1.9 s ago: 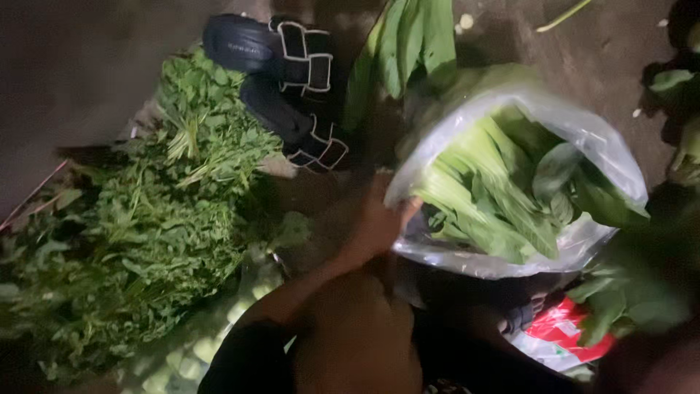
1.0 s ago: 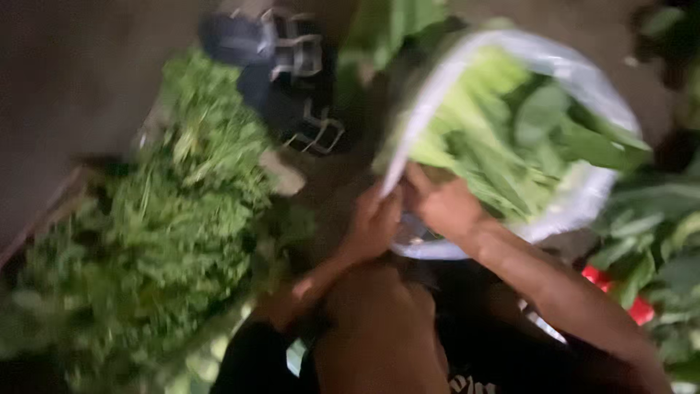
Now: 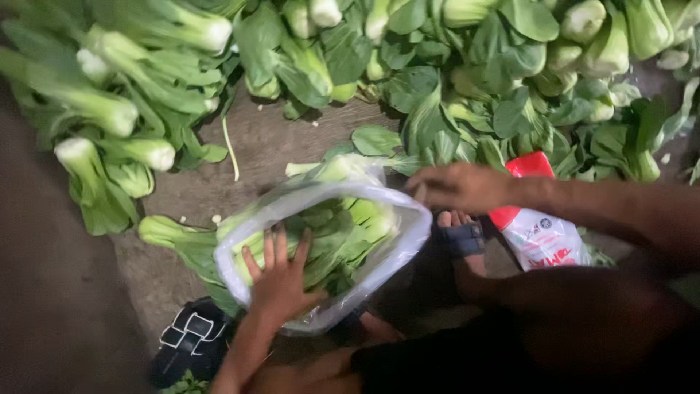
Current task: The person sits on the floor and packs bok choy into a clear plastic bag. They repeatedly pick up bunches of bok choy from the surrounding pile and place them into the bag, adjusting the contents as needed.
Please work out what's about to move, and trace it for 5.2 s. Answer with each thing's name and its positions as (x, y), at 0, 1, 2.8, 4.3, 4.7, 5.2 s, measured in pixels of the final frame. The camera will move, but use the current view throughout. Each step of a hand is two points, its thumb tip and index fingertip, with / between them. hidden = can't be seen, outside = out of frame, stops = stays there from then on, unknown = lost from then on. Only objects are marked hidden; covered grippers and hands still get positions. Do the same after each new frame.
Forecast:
clear plastic bag: (323, 246) (288, 257) stops
bunch of bok choy: hidden (448, 114) (400, 183) (339, 187) (384, 165) (302, 222)
left hand: (325, 296)/(307, 227) (474, 132)/(435, 89) (414, 181)/(396, 156) (367, 208)/(355, 186) (371, 187)/(356, 164) (330, 284)/(326, 260)
right hand: (426, 194)/(419, 175) (481, 112)/(481, 53) outside outside (415, 158)/(448, 33) (346, 182)/(351, 76)

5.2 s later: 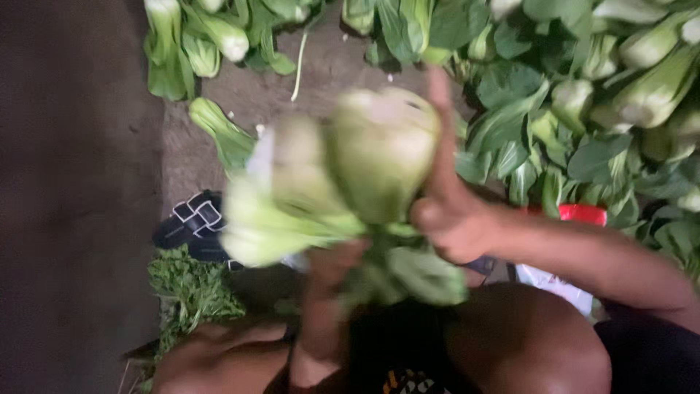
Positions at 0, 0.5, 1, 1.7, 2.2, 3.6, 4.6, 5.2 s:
clear plastic bag: (273, 175) (395, 177) (371, 168) (376, 168) (379, 162) (369, 182) (360, 169) (372, 172)
bunch of bok choy: (345, 186) (339, 187) (406, 188) (398, 193) (393, 192) (383, 192) (380, 183) (389, 215)
left hand: (342, 249)/(346, 225) (338, 222)/(326, 188) (394, 214)/(400, 169) (408, 163)/(386, 126) (402, 144)/(392, 113) (409, 222)/(420, 194) (417, 205)/(429, 175) (377, 175)/(382, 156)
right hand: (410, 178)/(468, 69) (435, 157)/(436, 162) (453, 139)/(450, 141) (424, 111)/(419, 106) (425, 121)/(425, 116) (442, 238)/(440, 248) (411, 271)/(411, 276) (417, 159)/(421, 145)

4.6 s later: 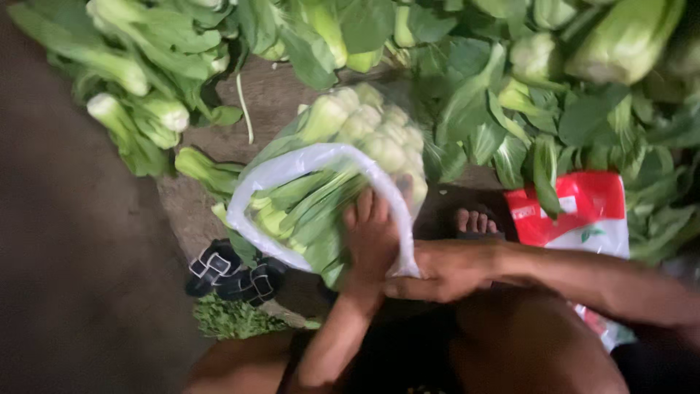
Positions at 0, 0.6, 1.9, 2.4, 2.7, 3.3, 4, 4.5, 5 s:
clear plastic bag: (328, 184) (332, 192) (344, 179) (351, 186) (351, 180) (326, 171) (388, 179) (346, 139) (357, 158)
bunch of bok choy: (334, 208) (366, 227) (380, 174) (373, 246) (265, 165) stops
left hand: (398, 206)/(400, 173) (356, 178)/(357, 156) (360, 171)/(358, 144) (367, 169)/(355, 145) (300, 225)/(285, 227) (277, 249)/(271, 245) (381, 197)/(396, 173) (376, 174)/(398, 145) (199, 155)/(173, 157)
right hand: (391, 291)/(399, 292) (362, 174)/(373, 149) (333, 245)/(315, 232) (354, 193)/(333, 164) (404, 185)/(408, 155) (366, 70)/(385, 74) (425, 246)/(417, 259) (399, 219)/(398, 242) (399, 226)/(408, 254)

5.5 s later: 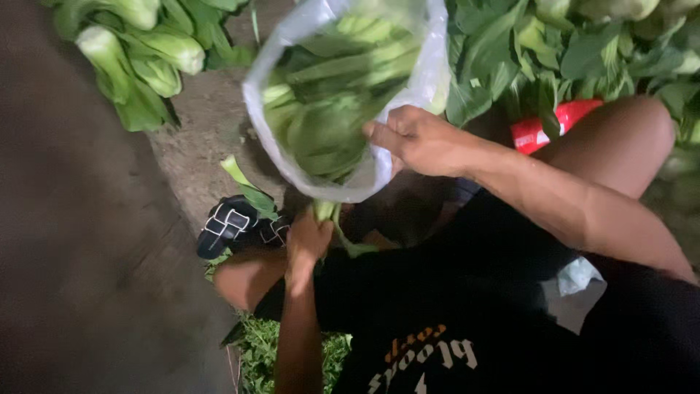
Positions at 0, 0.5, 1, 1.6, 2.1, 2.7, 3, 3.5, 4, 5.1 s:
clear plastic bag: (348, 93) (333, 109) (362, 130) (354, 96) (363, 101) (338, 100) (338, 100) (338, 100) (338, 100) (358, 90)
bunch of bok choy: hidden hidden hidden hidden hidden outside outside (291, 191) (288, 112) (389, 63)
left hand: (333, 222)/(321, 206) (403, 179)/(407, 164) (412, 178)/(413, 166) (247, 136)/(233, 126) (426, 72)/(418, 37) (396, 77)/(373, 53) (399, 28)/outside (323, 171)/(268, 171) (369, 153)/(257, 115) (390, 54)/(372, 37)
right hand: (368, 130)/(383, 162) (358, 197)/(365, 212) (428, 227)/(433, 242) outside (473, 15)/(474, 21) outside outside outside (383, 73)/outside (413, 1)/(420, 8)

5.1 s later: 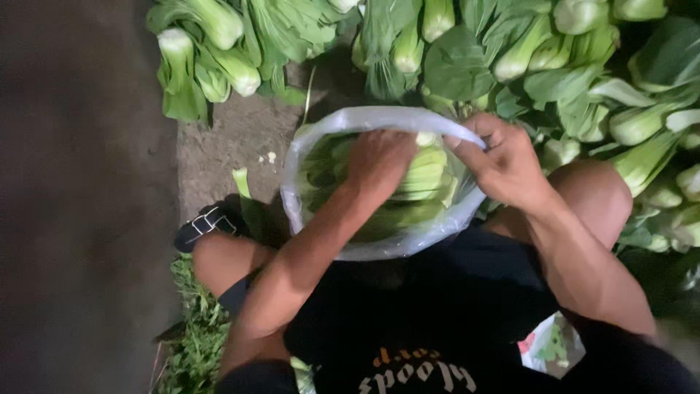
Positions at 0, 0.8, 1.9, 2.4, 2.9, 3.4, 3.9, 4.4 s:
clear plastic bag: (383, 181) (383, 175) (373, 164) (375, 172) (357, 197) (359, 212) stops
bunch of bok choy: (416, 175) (404, 167) (393, 151) (370, 194) (370, 194) (370, 194) (370, 194) hidden
bunch of bok choy: hidden hidden hidden hidden hidden outside outside (449, 249)
left hand: (419, 157)/(410, 138) (436, 182)/(432, 149) (444, 132)/(434, 96) (285, 169)/(279, 161) (267, 196)/(257, 183) (274, 238)/(253, 225) (319, 226)/(301, 206) (473, 260)/(462, 197)
right hand: (451, 139)/(455, 145) (455, 141)/(463, 145) (451, 127)/(465, 136) (477, 151)/(482, 152) (510, 137)/(510, 118) outside outside (599, 198)/(637, 148)

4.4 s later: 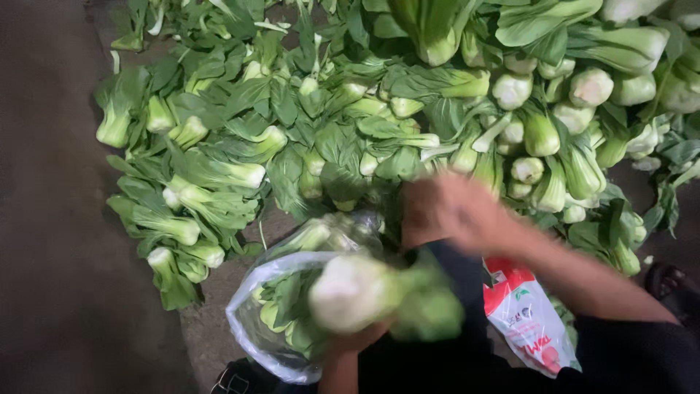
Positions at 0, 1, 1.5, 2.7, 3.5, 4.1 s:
clear plastic bag: (297, 301) (297, 301) (297, 301) (297, 301) (308, 280) (294, 264)
bunch of bok choy: (377, 295) (375, 295) (398, 338) (345, 293) (285, 247) (300, 281)
left hand: (395, 295)/(371, 254) (377, 318)/(367, 263) (347, 345)/(364, 301) (342, 318)/(326, 283) (264, 297)/(269, 290) (240, 261)/(236, 251)
right hand: (429, 213)/(425, 177) (501, 203)/(510, 152) (395, 250)/(394, 239) (373, 306)/(360, 221) (313, 284)/(281, 232) (272, 269)/(246, 265)

